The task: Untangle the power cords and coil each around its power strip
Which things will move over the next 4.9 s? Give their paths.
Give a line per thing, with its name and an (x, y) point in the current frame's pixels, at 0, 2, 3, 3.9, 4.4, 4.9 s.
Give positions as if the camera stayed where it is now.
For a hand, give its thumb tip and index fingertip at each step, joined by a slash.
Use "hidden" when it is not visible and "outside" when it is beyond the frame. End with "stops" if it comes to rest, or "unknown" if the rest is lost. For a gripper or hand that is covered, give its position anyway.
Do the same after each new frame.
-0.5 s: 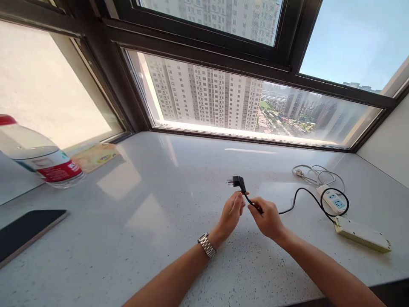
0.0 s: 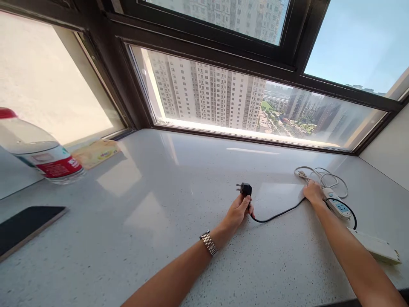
cream power strip with black cord: (377, 248) (356, 248) (361, 211) (361, 209) (362, 211) (364, 212)
white and blue power strip with gray cord: (337, 205) (318, 204) (366, 192) (361, 195) (365, 196) (367, 196)
right hand: (305, 184)/(307, 182) (275, 206)/(275, 209) (305, 199)/(308, 183) (268, 193)/(275, 200) (267, 199)/(268, 205) (276, 185)/(273, 197)

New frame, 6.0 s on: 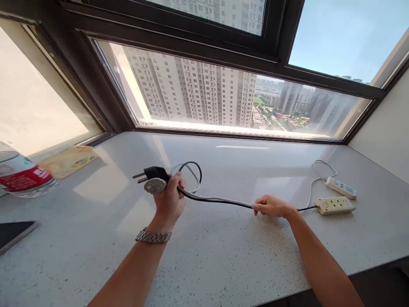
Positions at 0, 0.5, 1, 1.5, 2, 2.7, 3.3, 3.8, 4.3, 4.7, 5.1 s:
cream power strip with black cord: (335, 206) (318, 209) (315, 210) (314, 211) (315, 212) (315, 211) (313, 212) (312, 211) (314, 211) (315, 211) (318, 210)
left hand: (186, 173)/(176, 181) (232, 195)/(221, 204) (229, 194)/(227, 201) (234, 202)/(231, 198) (244, 204)/(242, 195) (220, 184)/(225, 187) (245, 202)/(238, 213) (241, 201)/(233, 201) (239, 197)/(237, 189) (237, 199)/(231, 192) (234, 204)/(225, 191)
right hand: (249, 209)/(257, 218) (236, 197)/(237, 212) (229, 205)/(229, 215) (215, 213)/(228, 187) (227, 202)/(236, 188) (255, 181)/(255, 184) (238, 198)/(236, 191) (249, 200)/(236, 190) (243, 195)/(240, 182) (248, 189)/(248, 189) (262, 190)/(267, 198)

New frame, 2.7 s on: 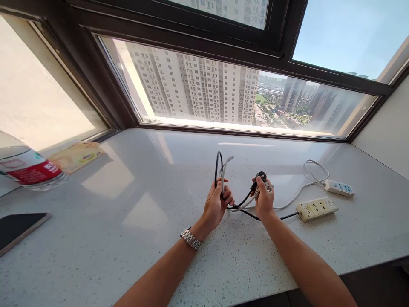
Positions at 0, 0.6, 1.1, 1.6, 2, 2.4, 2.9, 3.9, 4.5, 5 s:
cream power strip with black cord: (317, 208) (315, 209) (314, 208) (316, 208) (317, 208) (320, 207) (316, 208) (284, 237) (237, 211) (225, 205)
white and blue power strip with gray cord: (339, 188) (339, 188) (338, 189) (339, 188) (338, 189) (339, 188) (334, 188) (278, 205) (242, 187) (233, 186)
left hand: (222, 181)/(227, 183) (247, 198)/(240, 209) (243, 197)/(235, 197) (241, 194)/(239, 186) (239, 195)/(233, 188) (236, 200)/(227, 188) (238, 201)/(230, 187) (180, 176)/(170, 178) (169, 169)/(166, 162) (244, 220)/(244, 187)
right hand: (257, 178)/(257, 180) (240, 194)/(238, 187) (251, 196)/(238, 186) (245, 191)/(242, 178) (250, 185)/(250, 185) (264, 186)/(269, 195) (336, 184)/(335, 184) (278, 241)/(271, 208) (232, 206)/(236, 196) (242, 178)/(241, 177)

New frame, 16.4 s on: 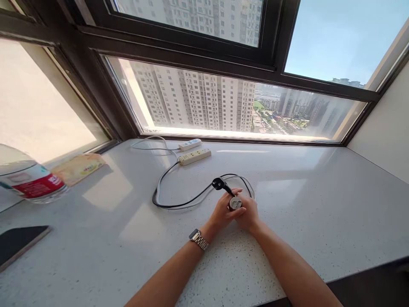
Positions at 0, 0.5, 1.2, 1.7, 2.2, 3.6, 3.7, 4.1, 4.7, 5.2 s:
left hand: (245, 207)/(243, 191) (235, 198)/(236, 189) (221, 188)/(225, 199) (206, 180)/(212, 191) (207, 181)/(220, 179) (181, 169)/(199, 165) (199, 172)/(212, 166) (214, 181)/(224, 177) (235, 200)/(234, 209) (235, 202)/(234, 212)
right hand: (231, 207)/(231, 204) (231, 207)/(237, 212) (240, 196)/(244, 208) (244, 195)/(241, 206) (224, 223)/(231, 224) (238, 228)/(242, 218) (233, 238)/(235, 225) (229, 217)/(227, 221) (287, 177)/(282, 183) (282, 181)/(277, 188)

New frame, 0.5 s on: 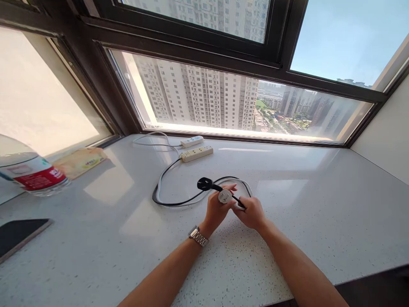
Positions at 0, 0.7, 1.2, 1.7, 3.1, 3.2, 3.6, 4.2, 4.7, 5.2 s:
left hand: (237, 197)/(238, 188) (224, 187)/(227, 198) (208, 178)/(214, 189) (209, 179)/(222, 177) (183, 166)/(201, 162) (202, 169)/(214, 164) (216, 179)/(226, 176) (237, 199)/(235, 208) (238, 201)/(236, 211) (227, 196)/(222, 203)
right hand: (233, 206)/(238, 211) (242, 195)/(246, 208) (246, 194)/(243, 205) (226, 222)/(232, 223) (240, 227)/(243, 217) (234, 237)/(237, 224) (231, 216)/(229, 220) (290, 178)/(285, 183) (286, 181)/(280, 188) (246, 209)/(246, 218)

